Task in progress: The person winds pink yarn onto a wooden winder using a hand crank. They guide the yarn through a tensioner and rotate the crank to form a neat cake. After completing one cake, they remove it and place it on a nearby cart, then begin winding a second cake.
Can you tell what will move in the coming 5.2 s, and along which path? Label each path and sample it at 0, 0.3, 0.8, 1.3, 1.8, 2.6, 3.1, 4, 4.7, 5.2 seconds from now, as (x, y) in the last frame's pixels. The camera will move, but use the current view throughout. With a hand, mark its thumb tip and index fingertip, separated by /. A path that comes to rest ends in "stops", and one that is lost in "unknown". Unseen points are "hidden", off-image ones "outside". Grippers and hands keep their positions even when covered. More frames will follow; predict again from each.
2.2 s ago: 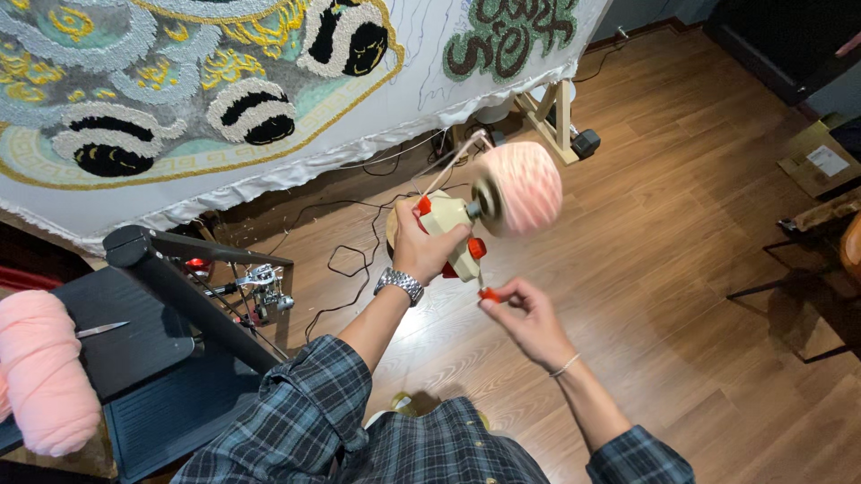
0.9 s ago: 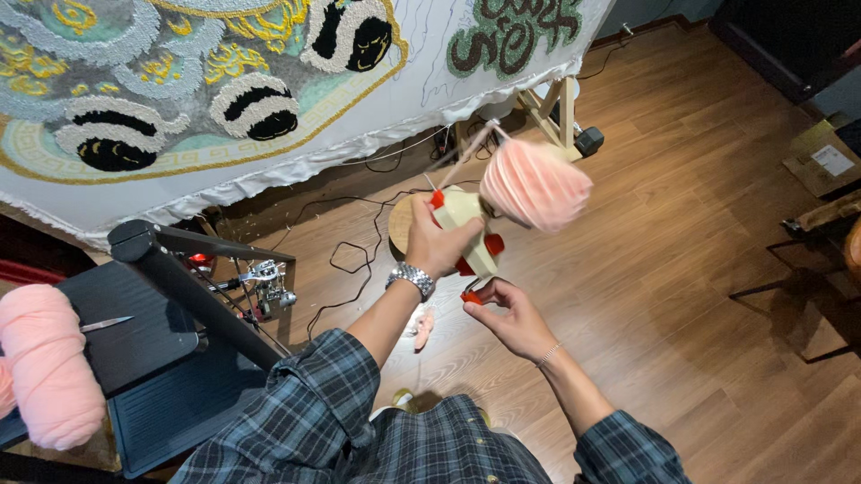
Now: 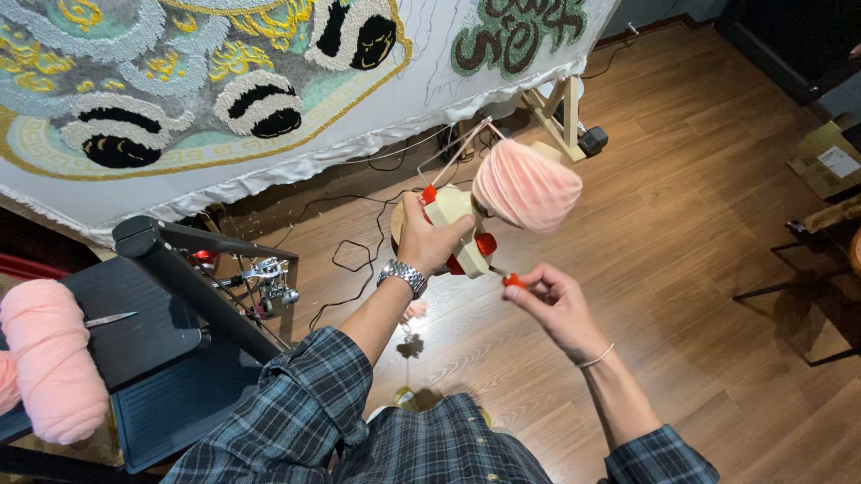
cream and red yarn winder: (459, 226) (461, 225) (466, 217) (474, 220) (503, 216) (462, 204) (462, 206) (463, 218) (460, 220) (472, 226)
pink yarn cake: (527, 186) (525, 176) (529, 159) (553, 178) (605, 136) (529, 126) (526, 133) (526, 153) (523, 162) (522, 154)
left hand: (472, 219)/(434, 203) (474, 221)/(438, 201) (479, 209)/(444, 191) (488, 217)/(452, 197) (511, 199)/(482, 170) (469, 187)/(439, 174) (470, 193)/(439, 177) (472, 203)/(440, 193) (471, 205)/(437, 191) (483, 215)/(452, 199)
right hand: (510, 292)/(515, 289) (485, 311)/(491, 308) (508, 285)/(492, 288) (476, 298)/(473, 301) (452, 301)/(469, 270) (495, 271)/(479, 283) (486, 275)/(476, 275) (480, 299)/(485, 293) (523, 274)/(527, 266) (488, 287)/(499, 287)

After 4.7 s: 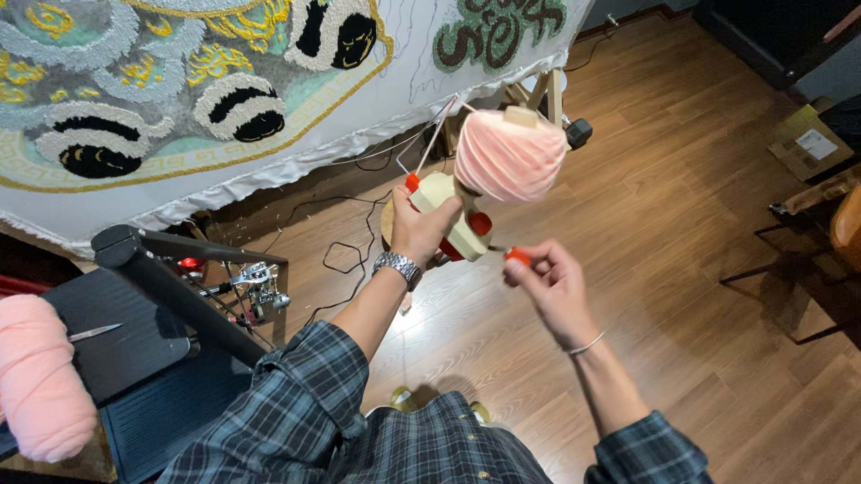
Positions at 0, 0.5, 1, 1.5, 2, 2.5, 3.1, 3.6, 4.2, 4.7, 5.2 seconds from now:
cream and red yarn winder: (449, 215) (462, 221) (466, 223) (455, 222) (463, 230) (457, 220) (462, 225) stops
left hand: (459, 200)/(426, 187) (471, 209)/(440, 195) (474, 211)/(446, 197) (462, 206)/(432, 195) (472, 218)/(444, 205) (466, 207)/(438, 193) (472, 211)/(442, 195) (466, 209)/(435, 195) (465, 221)/(434, 207) (461, 217)/(433, 202) (468, 217)/(438, 203)
right hand: (514, 267)/(518, 259) (481, 281)/(491, 281) (536, 246)/(540, 240) (483, 300)/(486, 298) (541, 249)/(543, 248) (480, 297)/(483, 296) (546, 241)/(548, 240) (472, 297)/(477, 296) (537, 247)/(540, 244) (468, 301)/(474, 300) (536, 245)/(541, 245)

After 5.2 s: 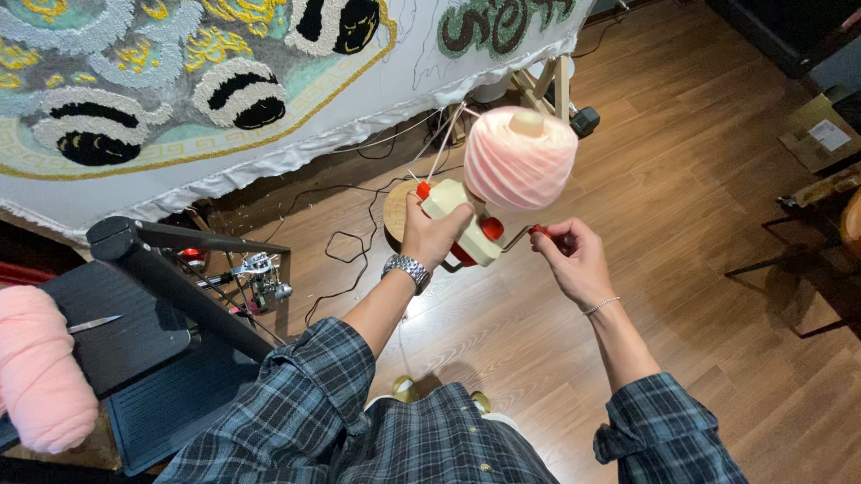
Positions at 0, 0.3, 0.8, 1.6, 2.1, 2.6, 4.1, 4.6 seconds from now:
cream and red yarn winder: (460, 221) (448, 216) (462, 226) (452, 224) (474, 224) (438, 220) (323, 139) (422, 186)
pink yarn cake: (519, 160) (512, 159) (522, 157) (513, 170) (537, 145) (468, 102) (320, 23) (460, 93)
left hand: (471, 209)/(440, 195) (460, 203)/(427, 188) (473, 211)/(443, 198) (460, 211)/(431, 189) (471, 196)/(470, 199) (412, 171)/(452, 182) (286, 98)/(313, 102) (419, 151)/(408, 146)
right hand: (539, 238)/(544, 238) (499, 274)/(504, 272) (511, 258)/(517, 257) (462, 299)/(469, 298) (489, 270)/(493, 252) (530, 251)/(519, 254) (768, 220)/(751, 229) (527, 213)/(515, 215)

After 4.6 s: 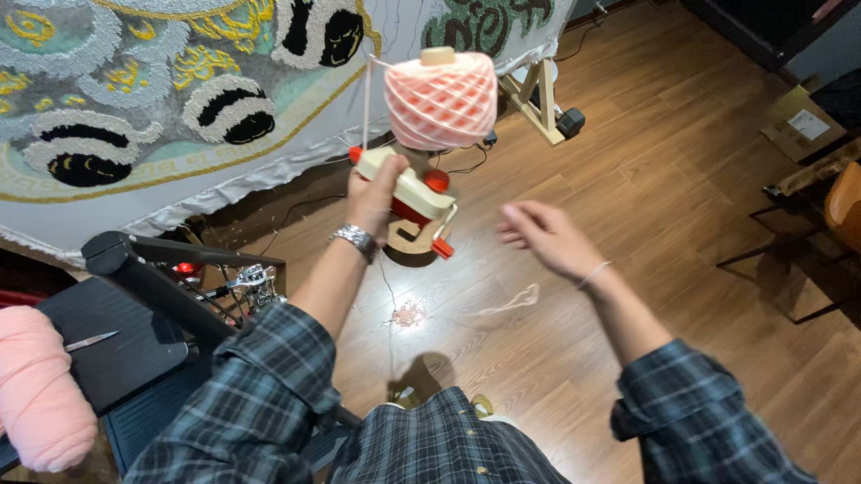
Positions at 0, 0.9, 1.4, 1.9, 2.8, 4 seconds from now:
cream and red yarn winder: (408, 191) (439, 216) (441, 226) (448, 223) (446, 220) (447, 239)
pink yarn cake: (440, 100) (470, 130) (471, 151) (481, 141) (488, 144) (487, 171)
left hand: (402, 157)/(393, 153) (438, 193)/(420, 189) (442, 206)/(417, 199) (450, 197)/(425, 197) (451, 197)/(424, 190) (455, 221)/(419, 214)
right hand: (512, 212)/(501, 215) (478, 258)/(476, 260) (519, 229)/(518, 227) (480, 275)/(482, 272) (468, 279)/(475, 278) (498, 258)/(506, 254)

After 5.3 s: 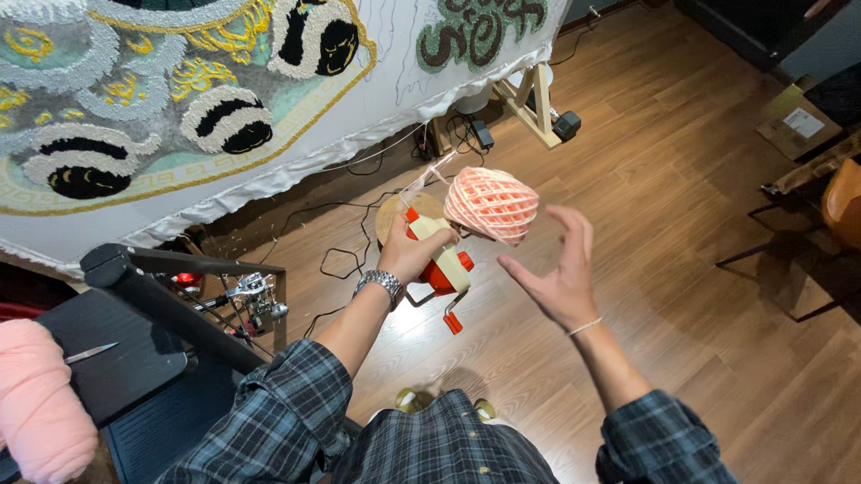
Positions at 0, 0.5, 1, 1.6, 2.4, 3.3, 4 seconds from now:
cream and red yarn winder: (441, 257) (447, 268) (445, 278) (438, 289) (421, 285) (443, 261) (445, 259)
pink yarn cake: (491, 204) (506, 223) (502, 234) (497, 253) (483, 247) (490, 200) (493, 195)
left hand: (454, 234)/(423, 221) (464, 248)/(433, 227) (458, 251)/(441, 245) (452, 266)/(452, 252) (437, 266)/(436, 241) (447, 225)/(443, 211) (440, 220)/(441, 208)
right hand: (502, 261)/(548, 209) (512, 253)/(542, 184) (513, 214)/(537, 179) (515, 246)/(520, 219) (519, 236)/(513, 231) (484, 263)/(482, 246) (496, 261)/(500, 248)

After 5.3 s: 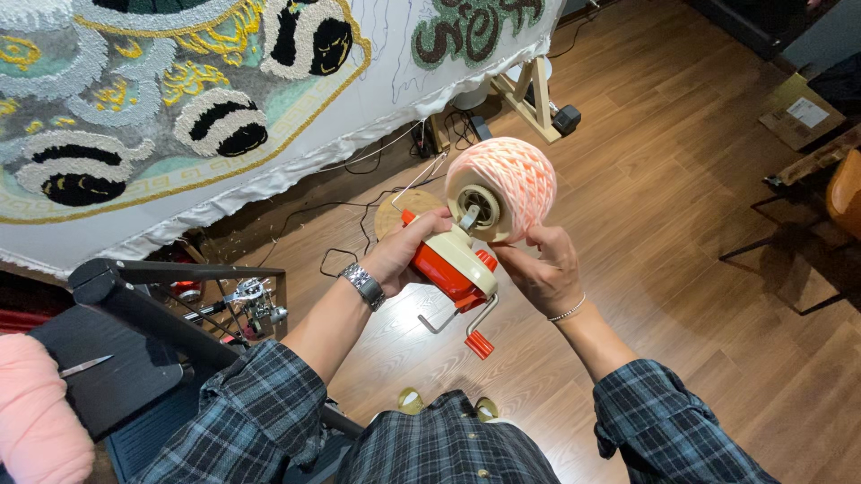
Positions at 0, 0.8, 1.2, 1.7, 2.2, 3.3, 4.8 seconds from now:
cream and red yarn winder: (453, 261) (438, 261) (447, 271) (448, 270) (441, 272) (435, 290) (382, 256)
pink yarn cake: (503, 188) (479, 189) (478, 199) (476, 200) (473, 207) (481, 240) (451, 215)
left hand: (445, 220)/(452, 211) (438, 227)/(434, 203) (450, 237)/(442, 218) (450, 235)/(448, 220) (435, 235)/(433, 220) (452, 267)/(447, 241) (382, 235)/(400, 219)
right hand: (506, 255)/(495, 247) (497, 221)/(522, 185) (498, 220)/(506, 210) (505, 217)/(513, 216) (506, 232)/(514, 221) (492, 220)/(495, 219) (547, 268)/(542, 279)

